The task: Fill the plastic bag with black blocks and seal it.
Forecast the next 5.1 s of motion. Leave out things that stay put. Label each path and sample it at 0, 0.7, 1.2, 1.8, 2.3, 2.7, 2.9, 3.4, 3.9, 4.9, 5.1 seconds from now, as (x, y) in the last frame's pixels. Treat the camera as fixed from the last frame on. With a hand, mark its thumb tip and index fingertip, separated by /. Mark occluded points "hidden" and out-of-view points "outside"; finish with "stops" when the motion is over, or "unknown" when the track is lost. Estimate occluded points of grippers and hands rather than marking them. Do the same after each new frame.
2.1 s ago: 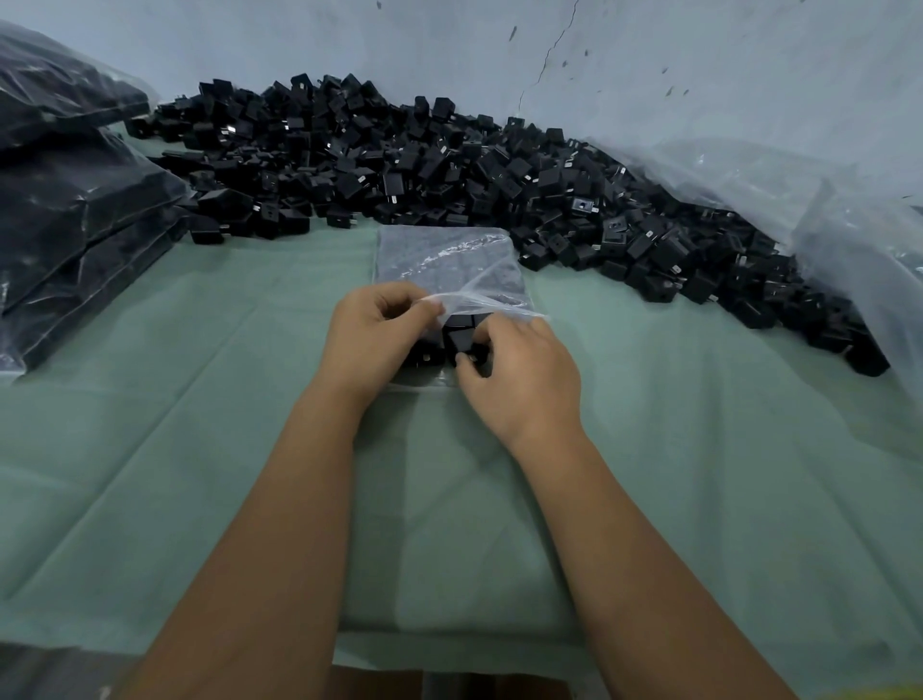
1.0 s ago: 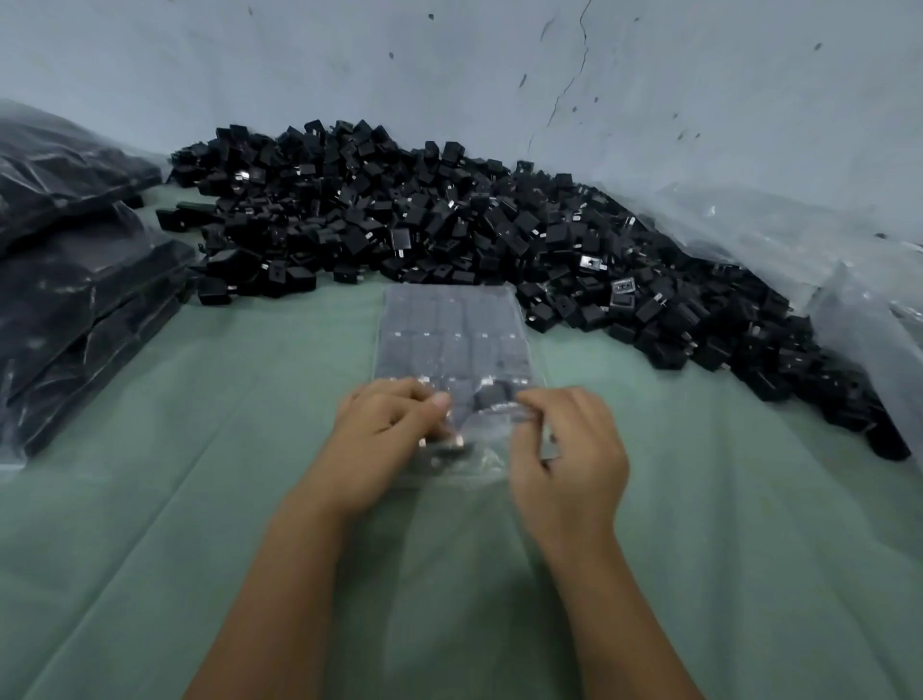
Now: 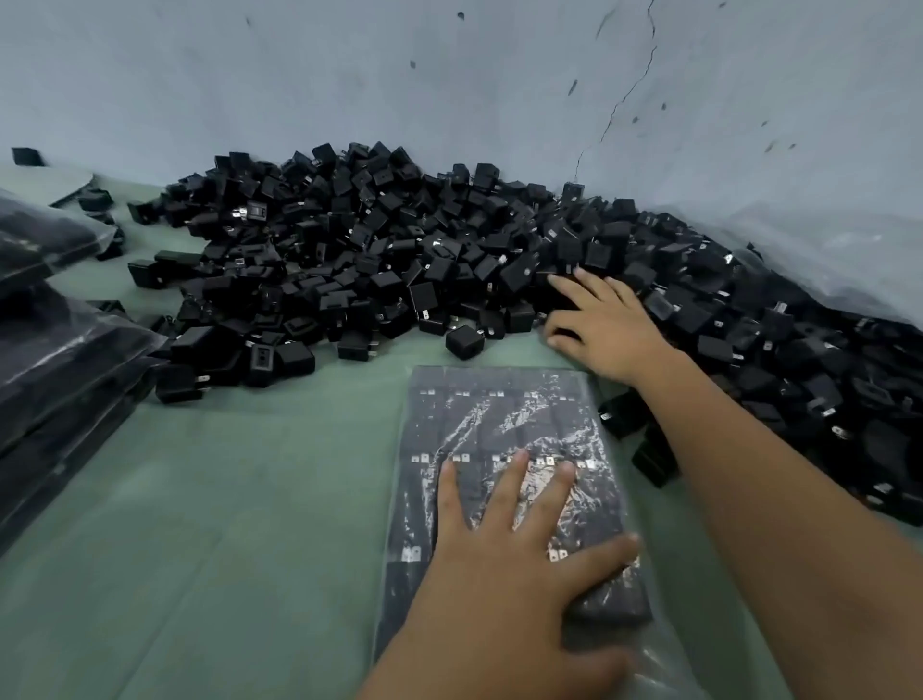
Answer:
clear plastic zip bag: (502, 498) (472, 488) (503, 498) (500, 535) (508, 430) (520, 479) (523, 482) (531, 508) (517, 488) stops
black plug block: hidden hidden (654, 466) (654, 466) (654, 466) (654, 466) (663, 479) (688, 516) (570, 583) (574, 563) (586, 581)
left hand: (645, 655)/(655, 528) (634, 641)/(635, 514) (644, 646)/(653, 519) (535, 655)/(542, 549) (515, 479)/(519, 420) (549, 628)/(533, 505) (540, 601)/(540, 503) (515, 562)/(505, 513) (495, 492)/(489, 521) (492, 551)/(513, 492) (491, 552)/(509, 493)
right hand: (547, 338)/(545, 341) (405, 350)/(391, 335) (612, 353)/(577, 335) (536, 646)/(511, 522) (518, 475)/(503, 410) (690, 511)/(684, 436) (639, 491)/(633, 432) (686, 535)/(698, 484) (526, 594)/(569, 557) (565, 573)/(566, 544) (578, 575)/(577, 557)

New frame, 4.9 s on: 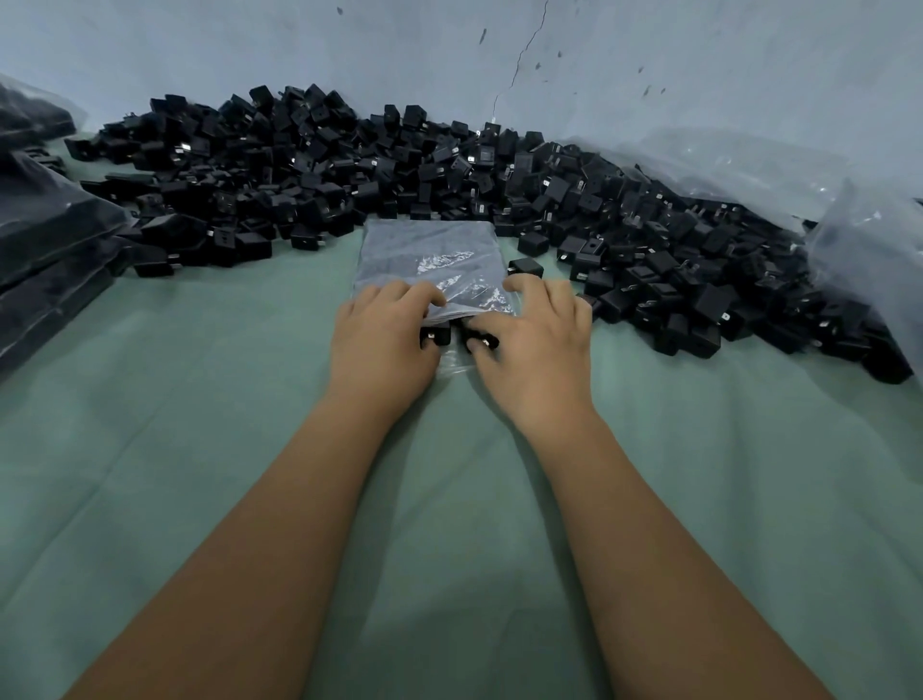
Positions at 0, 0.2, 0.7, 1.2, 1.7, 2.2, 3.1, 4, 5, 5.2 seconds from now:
black plug block: (593, 305) (593, 305) (593, 305) (593, 305) (593, 305) (580, 306) (559, 308) (488, 363) (492, 362) (485, 365)
left hand: (423, 338)/(436, 298) (422, 338)/(433, 300) (444, 330)/(444, 302) (433, 289)/(432, 272) (432, 296)/(439, 286) (456, 337)/(468, 315) (446, 294)/(447, 299) (482, 370)/(496, 328) (463, 357)/(478, 333) (459, 343)/(478, 323)
right hand: (474, 342)/(475, 329) (480, 333)/(482, 330) (486, 351)/(462, 341) (505, 327)/(513, 338) (475, 329)/(487, 335) (513, 318)/(503, 325) (548, 303)/(573, 277) (503, 310)/(513, 307) (513, 300)/(525, 315) (487, 336)/(504, 326)

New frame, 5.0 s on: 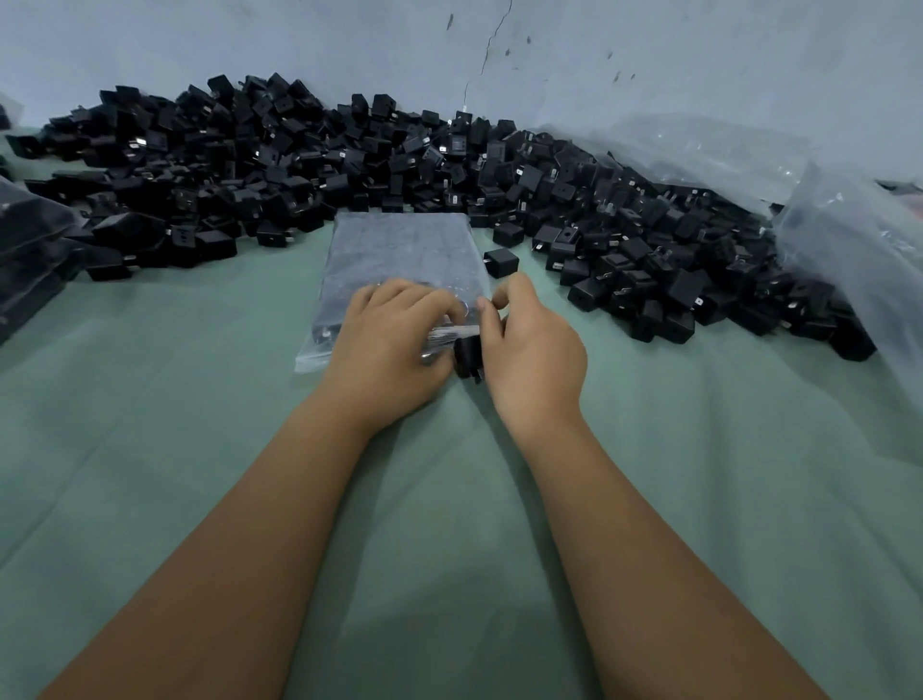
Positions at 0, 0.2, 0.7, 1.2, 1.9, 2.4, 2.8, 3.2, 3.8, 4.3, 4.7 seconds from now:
clear plastic zip bag: (401, 283) (401, 284) (398, 284) (400, 283) (404, 284) (407, 283) (419, 291) (422, 295) (436, 323) (431, 323) (419, 313)
black plug block: (467, 357) (459, 360) (462, 332) (468, 345) (476, 332) hidden hidden hidden hidden hidden hidden
black plug block: hidden hidden hidden hidden hidden hidden hidden hidden (597, 311) (558, 309) (443, 371)
left hand: (439, 352)/(454, 327) (435, 338)/(453, 317) (425, 309)/(444, 304) (433, 338)/(455, 318) (419, 347)/(455, 324) (415, 330)/(429, 314) (459, 333)/(466, 329) (451, 338)/(457, 340) (461, 364)/(464, 361) (441, 363)/(441, 373) (423, 330)/(431, 348)
right hand: (488, 292)/(500, 307) (462, 330)/(480, 318) (438, 336)/(464, 310) (452, 342)/(478, 334) (481, 339)/(498, 325) (488, 317)/(511, 330) (519, 333)/(516, 318) (619, 329)/(649, 288) (583, 324)/(611, 289) (537, 319)/(568, 297) (439, 387)/(444, 360)

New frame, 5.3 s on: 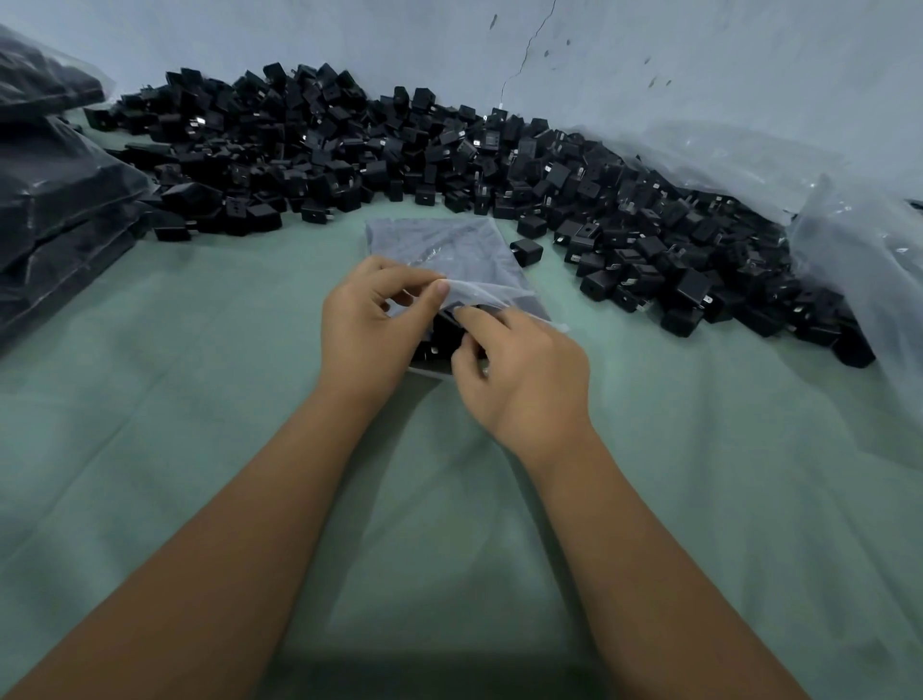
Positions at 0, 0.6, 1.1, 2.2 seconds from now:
black plug block: (451, 323) (459, 308) (466, 307) (466, 323)
left hand: (440, 285)/(444, 281) (438, 276)/(450, 302) (437, 279)/(443, 293) (450, 292)/(451, 287)

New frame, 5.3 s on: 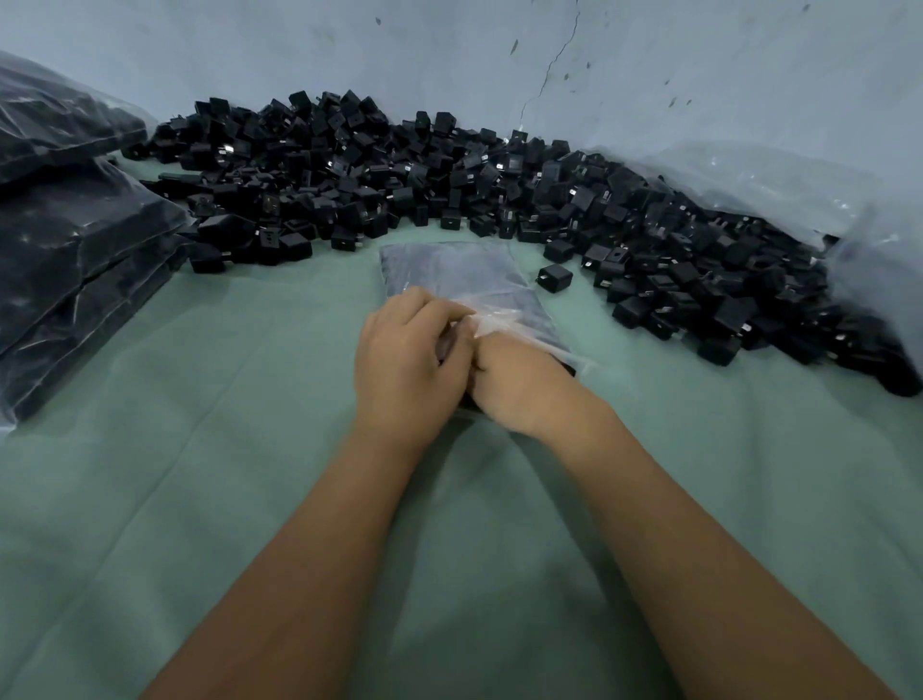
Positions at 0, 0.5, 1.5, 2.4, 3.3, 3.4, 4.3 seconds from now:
clear plastic zip bag: (464, 312) (473, 320) (480, 321) (479, 323) (479, 322) (478, 321) (469, 316)
black plug block: hidden hidden (604, 317) (585, 338) (575, 316) (569, 327) (483, 348)
left hand: (461, 322)/(459, 325) (460, 322)/(452, 345) (464, 327)/(460, 349) (462, 326)/(458, 351) (464, 327)/(460, 351) (465, 327)/(458, 354) (461, 313)/(461, 324)
right hand: (455, 355)/(455, 367) (606, 302)/(598, 281) (619, 320)/(602, 320) (636, 332)/(619, 328) (620, 326)/(596, 313) (616, 327)/(591, 317) (499, 364)/(499, 372)

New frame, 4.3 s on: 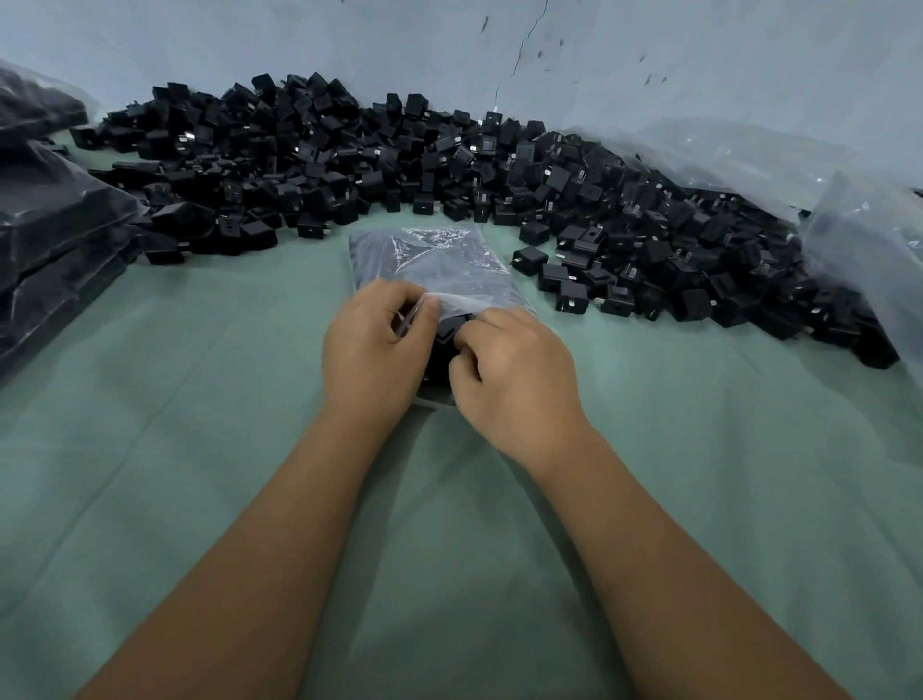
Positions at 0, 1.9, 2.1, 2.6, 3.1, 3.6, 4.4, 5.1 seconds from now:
black plug block: (573, 297) (573, 297) (573, 297) (573, 297) (573, 297) (571, 293) (600, 303) (558, 308)
left hand: (427, 296)/(428, 308) (439, 300)/(441, 305) (437, 296)/(435, 308) (433, 295)/(437, 313) (433, 304)/(426, 336) (436, 305)/(429, 339) (434, 309)/(430, 339) (434, 311)/(427, 332)
right hand: (469, 348)/(469, 356) (438, 334)/(442, 359) (428, 319)/(433, 350) (435, 315)/(435, 330) (598, 267)/(582, 296) (590, 308)/(570, 315) (592, 299)/(581, 273) (588, 326)/(549, 303)

